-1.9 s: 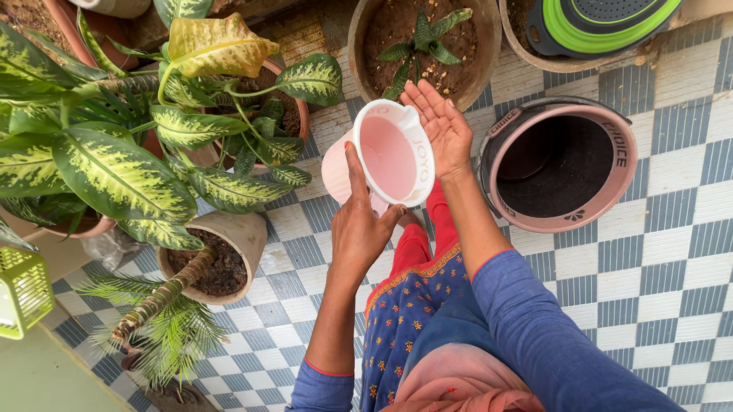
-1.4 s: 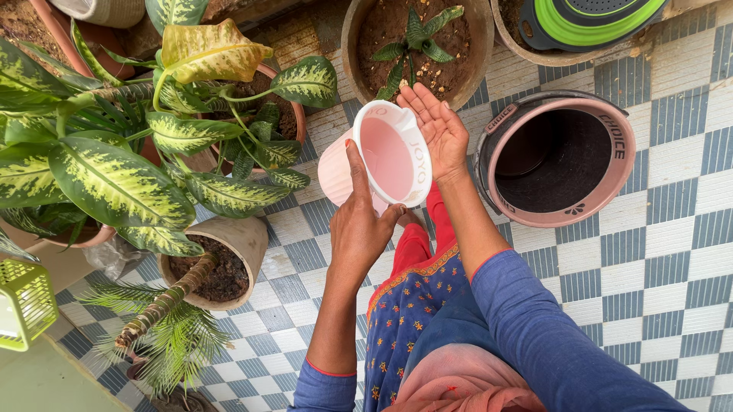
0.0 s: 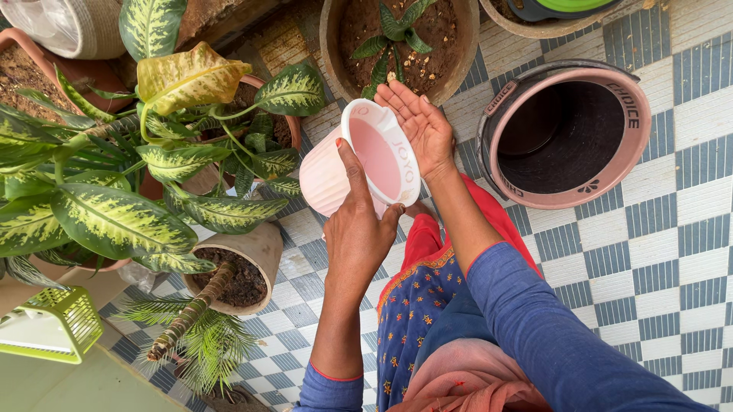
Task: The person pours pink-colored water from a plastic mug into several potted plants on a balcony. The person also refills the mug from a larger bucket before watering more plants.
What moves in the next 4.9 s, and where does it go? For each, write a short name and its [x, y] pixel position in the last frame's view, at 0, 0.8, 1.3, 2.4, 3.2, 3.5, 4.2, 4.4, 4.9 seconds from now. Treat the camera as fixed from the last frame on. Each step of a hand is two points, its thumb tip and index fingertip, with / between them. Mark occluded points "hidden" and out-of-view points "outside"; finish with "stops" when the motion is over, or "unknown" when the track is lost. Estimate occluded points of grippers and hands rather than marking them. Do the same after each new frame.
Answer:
right hand: [425, 96]/[392, 82] [423, 100]/[390, 86] [423, 103]/[390, 89] [420, 110]/[389, 97] stops

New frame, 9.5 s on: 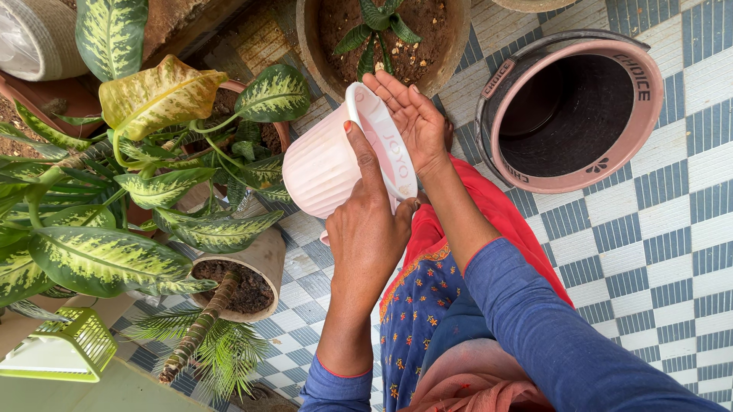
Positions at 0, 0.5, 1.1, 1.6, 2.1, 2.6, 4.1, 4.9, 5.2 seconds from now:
right hand: [413, 86]/[376, 71] [416, 83]/[378, 67] [419, 79]/[380, 64] [420, 83]/[383, 67] [422, 84]/[385, 68] [423, 82]/[386, 67] [425, 82]/[390, 66] stops

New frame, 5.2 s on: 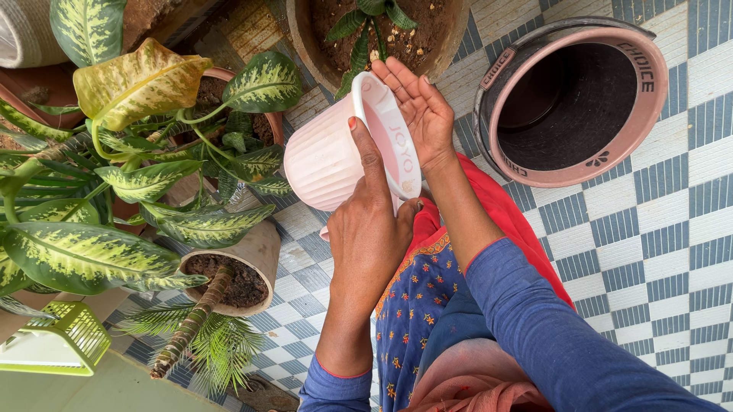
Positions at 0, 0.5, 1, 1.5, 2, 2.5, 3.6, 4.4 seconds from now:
pink plastic mug: [352, 145] [353, 144] [355, 144] [356, 146] [356, 150] [358, 153] [362, 154] [365, 154]
left hand: [414, 203]/[343, 123] [416, 202]/[344, 123] [419, 205]/[347, 123] [419, 207]/[350, 126] [417, 211]/[350, 130] [422, 210]/[352, 131] [426, 210]/[354, 133] [428, 209]/[356, 136]
right hand: [423, 78]/[387, 59] [425, 77]/[388, 58] [426, 77]/[389, 60] [427, 79]/[392, 61] [436, 79]/[400, 63] [440, 81]/[405, 66] stops

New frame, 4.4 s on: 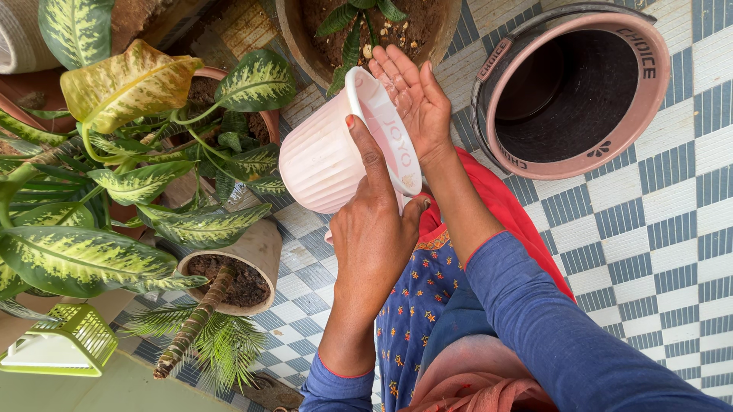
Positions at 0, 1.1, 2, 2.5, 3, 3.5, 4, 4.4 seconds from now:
pink plastic mug: [349, 144] [345, 147] [345, 148] [346, 146] [347, 144] [331, 174] [313, 222] [294, 271]
left hand: [417, 199]/[339, 126] [416, 202]/[334, 128] [419, 200]/[333, 130] [415, 199]/[327, 134] [397, 210]/[316, 142] [398, 222]/[305, 170] [392, 254]/[290, 216] [374, 292]/[264, 274]
right hand: [431, 63]/[388, 46] [426, 64]/[385, 51] [426, 63]/[384, 51] [429, 61]/[385, 49] [441, 60]/[398, 44] [445, 58]/[399, 43] [418, 71]/[372, 67] [373, 93]/[327, 100]

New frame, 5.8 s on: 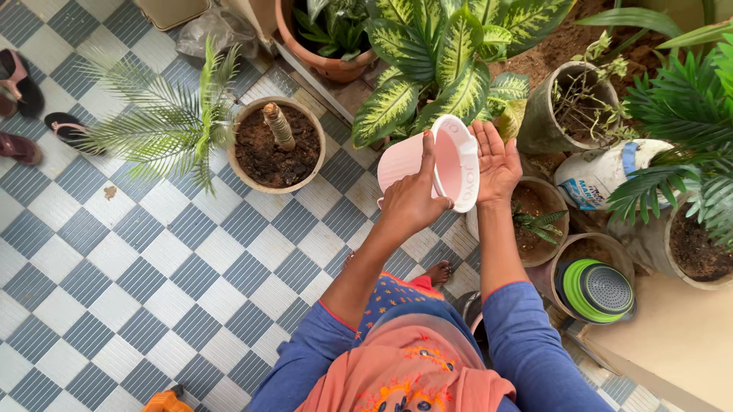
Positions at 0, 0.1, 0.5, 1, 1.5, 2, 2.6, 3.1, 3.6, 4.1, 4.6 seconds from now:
pink plastic mug: [431, 164] [426, 153] [427, 138] [406, 135] [397, 123] [369, 91] [339, 41] [333, 16] [337, 8] [345, 9] [350, 10]
left hand: [446, 206]/[421, 130] [444, 197]/[416, 119] [437, 178]/[406, 103] [416, 177]/[379, 105] [401, 165]/[358, 93] [371, 139]/[342, 48] [345, 94]/outside [341, 75]/outside [347, 72]/outside [351, 66]/outside [360, 61]/outside
right hand: [517, 137]/[484, 119] [514, 125]/[482, 107] [508, 104]/[474, 89] [482, 97]/[449, 84] [472, 81]/[439, 68] [452, 65]/[419, 51] [435, 51]/[397, 31] [416, 19]/outside [413, 15]/outside [417, 19]/outside [420, 24]/[388, 3]

